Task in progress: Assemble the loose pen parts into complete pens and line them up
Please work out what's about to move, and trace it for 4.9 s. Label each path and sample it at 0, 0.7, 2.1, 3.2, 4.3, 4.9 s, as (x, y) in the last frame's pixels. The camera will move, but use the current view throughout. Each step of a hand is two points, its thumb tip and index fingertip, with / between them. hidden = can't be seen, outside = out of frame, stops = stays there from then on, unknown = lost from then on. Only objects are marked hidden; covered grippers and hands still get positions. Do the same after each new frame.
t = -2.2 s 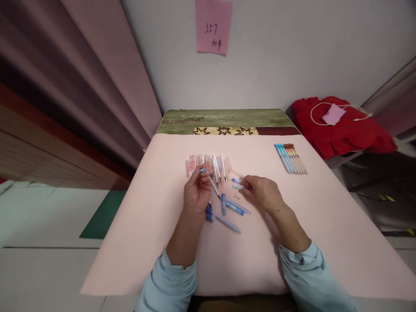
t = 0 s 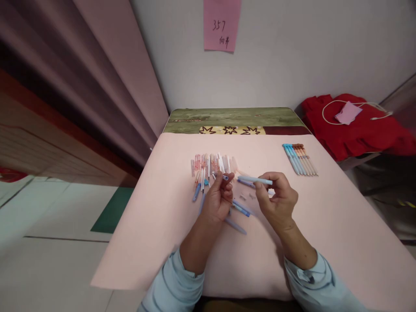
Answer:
pen upper half with turquoise clicker: (226, 178) (225, 178) (222, 176) (224, 176) (222, 175) (239, 182)
light blue pen barrel: (257, 180) (243, 186) (245, 197) stops
left hand: (221, 172)/(225, 175) (226, 172)/(231, 177) (226, 171)/(228, 176) (228, 172)/(225, 173) (224, 171)/(222, 170) (244, 188)/(235, 177)
right hand: (258, 183)/(261, 183) (248, 190)/(247, 189) (243, 182)/(240, 186) (236, 184)/(232, 182) (241, 179)/(241, 186) (241, 179)/(240, 183)

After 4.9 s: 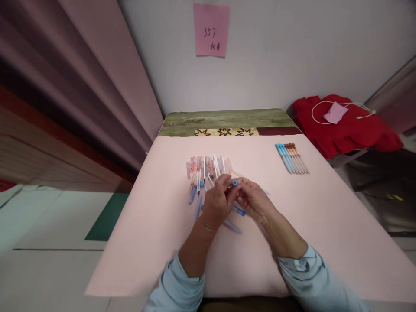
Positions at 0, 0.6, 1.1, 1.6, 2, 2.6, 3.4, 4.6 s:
pen upper half with turquoise clicker: (233, 183) (239, 188) (225, 176) (234, 181) (234, 181) (227, 177) (224, 178) (222, 178)
left hand: (238, 188)/(230, 177) (240, 191)/(240, 182) (229, 179)/(228, 176) (231, 182)/(235, 179) (228, 183)/(235, 178) (229, 179)/(228, 176) (222, 174)/(222, 176) (217, 176)/(220, 176)
right hand: (235, 179)/(235, 183) (237, 179)/(236, 183) (243, 177)/(245, 184) (241, 182)/(243, 185) (240, 183)/(245, 188) (244, 181)/(246, 185) (237, 181)/(239, 183) (242, 175)/(243, 175)

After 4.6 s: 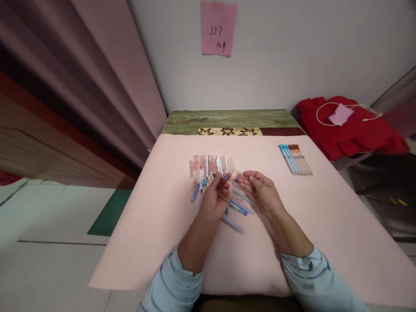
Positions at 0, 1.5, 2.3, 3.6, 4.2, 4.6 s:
pen upper half with turquoise clicker: (224, 177) (228, 179) (207, 169) (220, 175) (224, 176) (230, 178)
left hand: (220, 174)/(223, 175) (231, 175)/(230, 180) (203, 170)/(207, 168) (216, 173)/(219, 173) (221, 174)/(225, 174) (225, 176)/(228, 177)
right hand: (245, 174)/(246, 174) (237, 183)/(240, 183) (245, 197)/(243, 199) (235, 187)/(239, 189) (239, 180)/(239, 178) (239, 182)/(237, 179)

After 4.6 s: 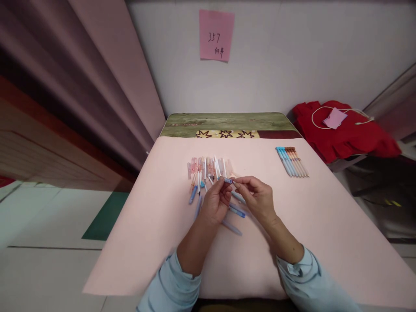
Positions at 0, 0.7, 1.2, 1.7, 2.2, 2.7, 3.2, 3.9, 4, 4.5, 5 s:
pen upper half with turquoise clicker: (228, 180) (229, 182) (230, 182) (193, 169) (184, 169) (182, 168) (191, 169) (203, 171) (206, 172) (217, 175) (217, 175)
light blue pen barrel: (239, 198) (239, 198) (239, 198) (239, 198) (239, 198) (239, 198) (240, 185) (230, 188) stops
left hand: (223, 178)/(226, 180) (225, 179)/(228, 182) (224, 179)/(228, 181) (189, 170)/(193, 167) (180, 170)/(185, 165) (180, 170)/(183, 166) (192, 170)/(194, 168) (205, 171)/(208, 171) (208, 172)/(211, 170) (218, 176)/(220, 174) (217, 175)/(219, 175)
right hand: (237, 184)/(235, 182) (239, 186)/(233, 182) (238, 184)/(235, 178) (251, 179)/(252, 181) (257, 184)/(259, 189) (246, 193)/(249, 198) (239, 189)/(242, 191) (235, 186)/(237, 186) (236, 183)/(239, 186) (234, 179)/(235, 185) (233, 179)/(230, 185)

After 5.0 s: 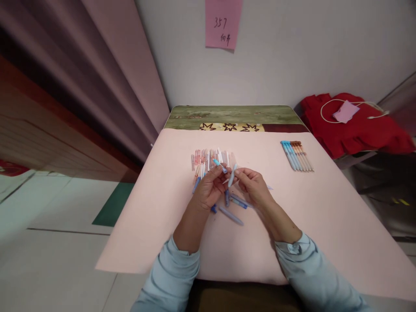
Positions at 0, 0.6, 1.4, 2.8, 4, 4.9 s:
pen upper half with turquoise clicker: (220, 166) (195, 157) (200, 159) (228, 169) (215, 164) (216, 165)
light blue pen barrel: (232, 176) (209, 163) (214, 165) (238, 181) (241, 172) (240, 175)
white ink refill: (218, 178) (218, 178) (220, 179) (257, 157) hidden hidden
left hand: (220, 166)/(222, 166) (196, 156)/(199, 157) (202, 158)/(204, 159) (231, 170)/(233, 171) (218, 164)/(219, 164) (224, 166)/(223, 167)
right hand: (236, 169)/(232, 176) (222, 185)/(225, 187) (226, 185)/(226, 186) (249, 165)/(248, 168) (240, 172)/(240, 173) (236, 175)/(238, 174)

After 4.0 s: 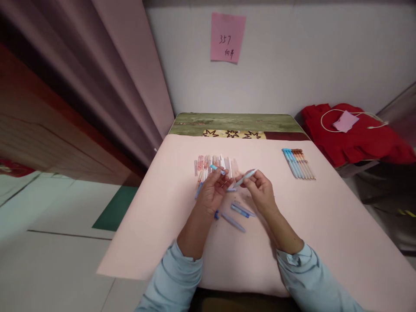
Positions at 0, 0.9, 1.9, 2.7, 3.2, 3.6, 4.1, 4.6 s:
pen upper half with turquoise clicker: (218, 170) (219, 171) (223, 170) (215, 168) (219, 169) (222, 169) (225, 169) (235, 164)
light blue pen barrel: (244, 179) (243, 182) (235, 182) (232, 182) (230, 182) (231, 183) (232, 182) (242, 177)
left hand: (221, 170)/(222, 170) (226, 172)/(226, 173) (230, 173)/(229, 172) (224, 171)/(224, 171) (227, 171)/(226, 173) (229, 173)/(230, 175) (233, 173)/(231, 173) (197, 188)/(194, 188)
right hand: (242, 179)/(242, 179) (238, 181)/(241, 180) (237, 181)/(236, 192) (231, 185)/(232, 185) (230, 185)/(230, 188) (230, 186)/(231, 190) (231, 185)/(231, 189) (241, 178)/(239, 176)

